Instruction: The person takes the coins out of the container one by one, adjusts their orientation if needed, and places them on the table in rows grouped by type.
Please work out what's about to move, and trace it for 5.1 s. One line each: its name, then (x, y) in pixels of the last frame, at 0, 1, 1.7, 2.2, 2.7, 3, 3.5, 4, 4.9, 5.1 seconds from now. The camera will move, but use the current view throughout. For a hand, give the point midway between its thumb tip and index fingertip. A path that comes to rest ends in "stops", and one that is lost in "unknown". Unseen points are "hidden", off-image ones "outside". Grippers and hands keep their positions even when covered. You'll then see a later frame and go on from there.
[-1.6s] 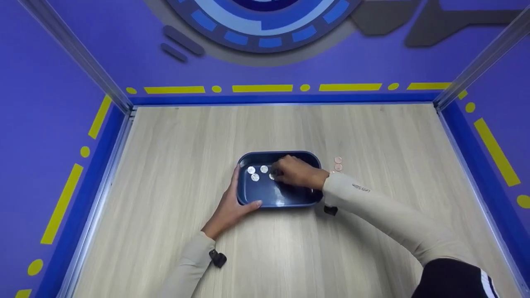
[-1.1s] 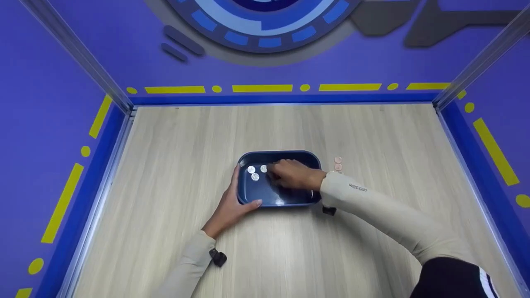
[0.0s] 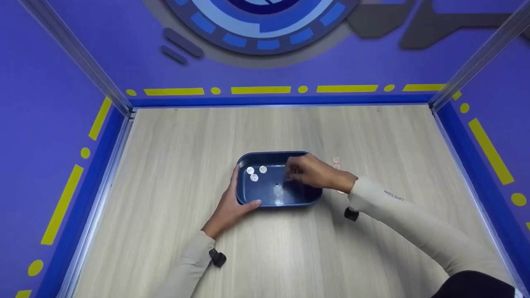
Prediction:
silver coin: (288, 178) (316, 171) (326, 168) stops
right hand: (291, 179) (318, 172) (332, 168) (329, 170) (330, 167) (328, 161) (314, 164) (295, 167) (274, 174) (272, 176)

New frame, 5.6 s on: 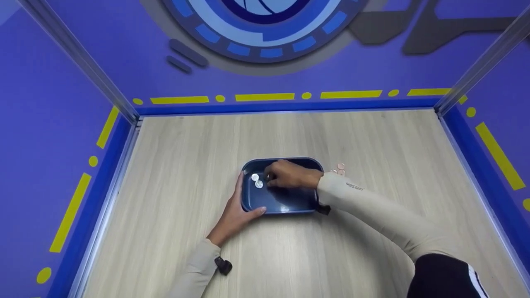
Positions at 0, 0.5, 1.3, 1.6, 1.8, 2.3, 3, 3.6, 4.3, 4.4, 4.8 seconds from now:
silver coin: (259, 184) (259, 184) (257, 187) (260, 191) (261, 190) (269, 186) (298, 176) (312, 174) (326, 166) stops
right hand: (269, 186) (266, 187) (261, 191) (264, 192) (266, 193) (273, 189) (300, 178) (314, 176) (329, 168) stops

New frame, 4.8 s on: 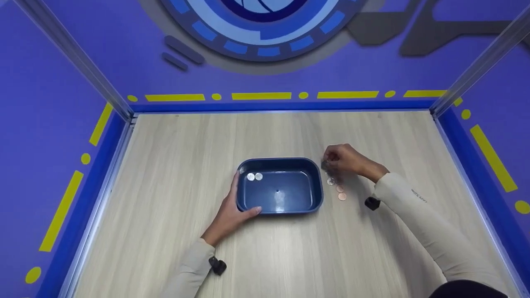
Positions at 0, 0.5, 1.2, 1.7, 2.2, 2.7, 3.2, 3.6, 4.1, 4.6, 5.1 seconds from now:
right hand: (329, 166) (329, 167) (327, 164) (316, 164) (302, 171) (287, 177) (277, 181) (272, 184) (266, 185) stops

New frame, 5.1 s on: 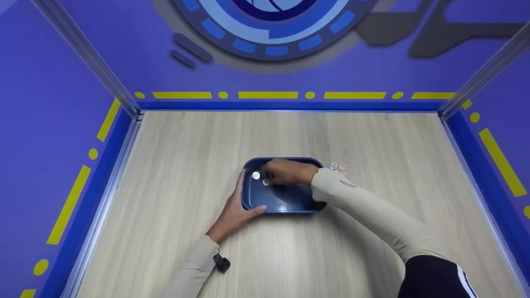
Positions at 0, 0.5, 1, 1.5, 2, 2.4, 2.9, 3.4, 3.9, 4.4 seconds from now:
silver coin: (266, 182) (266, 185) (273, 183) (280, 181) (294, 178) (304, 176) (315, 175) (325, 176) (335, 183) (337, 189)
right hand: (269, 185) (269, 187) (271, 186) (283, 183) (298, 180) (307, 178) (319, 177) (329, 179) (339, 186) (343, 194)

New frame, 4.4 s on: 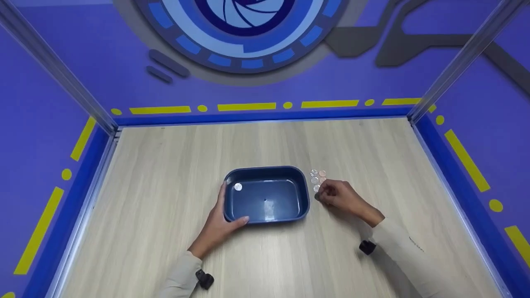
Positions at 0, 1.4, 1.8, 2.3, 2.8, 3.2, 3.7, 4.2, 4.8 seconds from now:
right hand: (324, 199) (302, 184) (284, 182) (262, 186) (254, 192) (250, 192) (247, 193) (242, 196) (245, 201)

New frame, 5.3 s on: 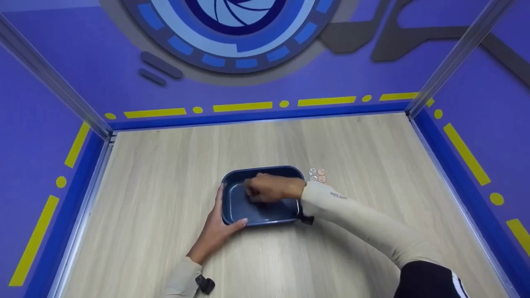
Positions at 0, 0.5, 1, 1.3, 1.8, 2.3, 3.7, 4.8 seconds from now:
silver coin: (249, 196) (276, 192) (293, 187) (301, 185) (309, 188) (315, 199) (318, 204) (318, 203)
right hand: (254, 200) (277, 193) (296, 189) (304, 189) (314, 191) (320, 201) stops

